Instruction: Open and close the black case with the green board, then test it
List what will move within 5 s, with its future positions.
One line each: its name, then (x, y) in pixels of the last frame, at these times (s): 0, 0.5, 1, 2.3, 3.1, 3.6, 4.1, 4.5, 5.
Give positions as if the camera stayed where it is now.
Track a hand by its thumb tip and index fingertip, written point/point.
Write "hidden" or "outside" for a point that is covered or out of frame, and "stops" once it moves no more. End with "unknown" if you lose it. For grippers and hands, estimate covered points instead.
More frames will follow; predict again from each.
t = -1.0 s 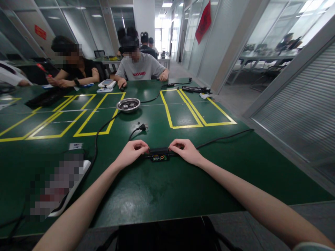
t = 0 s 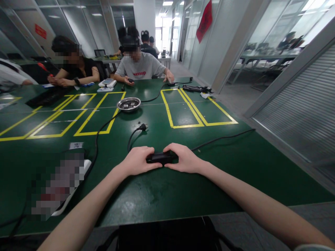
black plastic case lid: (161, 157) (161, 159) (164, 158) (165, 160) (166, 158) (166, 158) (208, 113) (209, 120) (215, 119)
black plastic case base: (162, 162) (161, 163) (164, 163) (165, 164) (166, 162) (166, 162) (207, 116) (208, 122) (213, 122)
green circuit board with power cord: (162, 160) (161, 161) (164, 161) (165, 162) (166, 160) (166, 160) (208, 114) (209, 121) (214, 120)
left hand: (162, 165)/(150, 161) (165, 167)/(154, 163) (165, 166)/(155, 163) (166, 167)/(161, 159) (164, 164)/(160, 158) (167, 166)/(168, 153) (163, 164)/(166, 160) stops
right hand: (166, 165)/(164, 156) (163, 164)/(162, 160) (164, 163)/(168, 160) (167, 166)/(168, 159) (165, 165)/(165, 158) (169, 157)/(174, 155) (203, 114)/(209, 117) (204, 123)/(208, 122) (213, 122)/(213, 117)

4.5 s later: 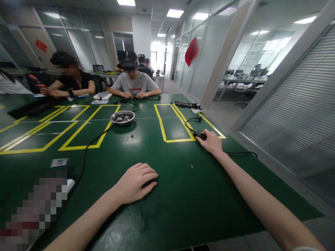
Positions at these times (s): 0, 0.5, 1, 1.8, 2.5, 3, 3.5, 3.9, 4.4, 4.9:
black plastic case lid: (200, 135) (206, 134) (208, 132) (206, 134) (206, 133) (204, 137) (158, 182) (157, 178) (156, 168) (157, 166)
black plastic case base: (200, 137) (205, 137) (204, 139) (204, 139) (202, 137) (200, 140) (162, 200) (159, 201) (159, 201) (156, 192)
green circuit board with power cord: (200, 136) (205, 135) (205, 138) (205, 136) (210, 135) (208, 138) (160, 187) (159, 185) (158, 180) (156, 176)
left hand: (156, 183)/(159, 179) (156, 183)/(158, 179) (156, 183)/(158, 179) (156, 184)/(158, 181) (156, 183)/(157, 181) (156, 183)/(158, 181) (161, 192)/(153, 183) (159, 191)/(156, 182) (156, 197)/(157, 175) (155, 186)/(156, 173)
right hand: (197, 138)/(200, 137) (204, 137)/(204, 132) (211, 133)/(209, 132) (202, 136)/(206, 136) (204, 136)/(208, 135) (201, 140)/(205, 139) (162, 193)/(159, 184) (160, 191)/(156, 180) (158, 187)/(156, 178) (157, 182)/(156, 174)

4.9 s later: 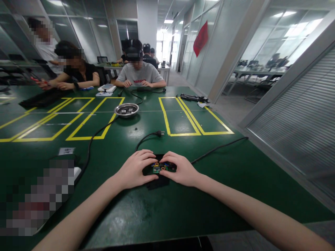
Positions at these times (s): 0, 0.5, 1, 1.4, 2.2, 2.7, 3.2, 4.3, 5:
black plastic case base: (158, 183) (158, 174) stops
green circuit board with power cord: (159, 168) (160, 169) (160, 167) (157, 161) (160, 169) (159, 169) stops
left hand: (157, 178)/(158, 165) (160, 180)/(158, 166) (149, 167)/(150, 166) (148, 162)/(149, 164) (149, 170)/(151, 171) (149, 167)/(148, 173) (149, 166)/(146, 170) (148, 156)/(149, 156) (147, 157)/(147, 160)
right hand: (160, 173)/(159, 165) (160, 175)/(158, 165) (163, 171)/(158, 163) (169, 159)/(168, 159) (172, 167)/(167, 167) (170, 173)/(169, 172) (168, 171)/(167, 169) (166, 154)/(167, 155) (168, 157)/(169, 160)

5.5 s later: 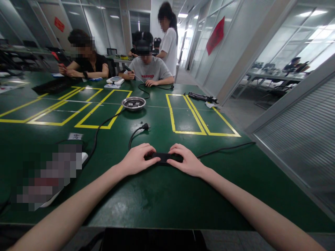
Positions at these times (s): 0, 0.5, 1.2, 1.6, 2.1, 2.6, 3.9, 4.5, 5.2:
black plastic case lid: (163, 157) (163, 165) (165, 167) (168, 165) (166, 165) (168, 167) (214, 131) (218, 132) (221, 129)
black plastic case base: (163, 162) (163, 168) (165, 172) (168, 171) (166, 169) (167, 171) (213, 134) (217, 135) (215, 132)
green circuit board with power cord: (163, 160) (163, 166) (165, 169) (168, 168) (166, 167) (168, 169) (214, 133) (219, 132) (215, 130)
left hand: (159, 159)/(155, 157) (165, 175)/(151, 167) (168, 177)/(166, 159) (164, 172)/(164, 162) (168, 172)/(160, 167) (166, 174)/(157, 169) (161, 164)/(160, 162) stops
right hand: (167, 161)/(168, 157) (166, 171)/(167, 164) (167, 161)/(172, 167) (170, 157)/(177, 168) (168, 172)/(169, 166) (168, 176)/(166, 166) (208, 132)/(215, 133) (212, 133)/(216, 132) (225, 126)/(223, 129)

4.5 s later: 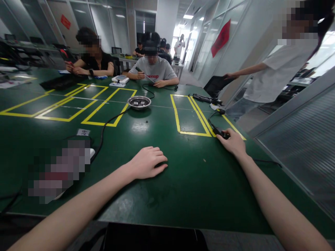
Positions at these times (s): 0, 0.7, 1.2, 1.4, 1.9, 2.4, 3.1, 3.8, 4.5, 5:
black plastic case lid: (222, 134) (226, 131) (224, 131) (223, 130) (227, 132) (211, 134) (170, 158) (169, 150) (169, 149) (171, 145)
black plastic case base: (221, 137) (220, 134) (220, 134) (220, 134) (220, 134) (207, 136) (176, 162) stops
green circuit board with power cord: (224, 135) (220, 132) (221, 132) (222, 132) (230, 132) (213, 134) (171, 167) (169, 160) (168, 159) (169, 152)
left hand: (167, 165)/(166, 164) (167, 165)/(165, 163) (167, 166)/(165, 164) (167, 166)/(165, 164) (168, 166)/(166, 165) (166, 165)/(168, 160) (166, 172)/(163, 165) (165, 170)/(165, 157) (166, 166)/(166, 152) (159, 152)/(161, 150)
right hand: (217, 135)/(220, 134) (230, 128)/(227, 131) (220, 134)/(224, 135) (218, 134)/(222, 134) (223, 133)/(228, 131) (208, 138)/(212, 137) (173, 175)/(169, 164) (173, 164)/(170, 158) (172, 163)/(168, 154) (178, 152)/(175, 149)

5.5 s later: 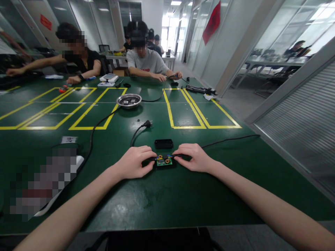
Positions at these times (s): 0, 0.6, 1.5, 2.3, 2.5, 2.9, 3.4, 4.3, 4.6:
black plastic case lid: (164, 144) (164, 144) (164, 144) (163, 145) (165, 144) (164, 146) (164, 146) (166, 155) (166, 154)
left hand: (153, 161)/(157, 160) (155, 158)/(157, 156) (154, 157)/(157, 155) (154, 155)/(157, 156) (156, 154)/(157, 154) (155, 155)/(157, 141) (155, 157)/(158, 141) (156, 162)/(159, 155) (159, 158)/(160, 154)
right hand: (174, 157)/(172, 158) (175, 156)/(172, 155) (172, 159)/(172, 155) (170, 146)/(167, 141) (171, 147)/(169, 142) (171, 147)/(169, 141) (170, 146)/(169, 142) (172, 161)/(171, 156) (168, 161)/(164, 152)

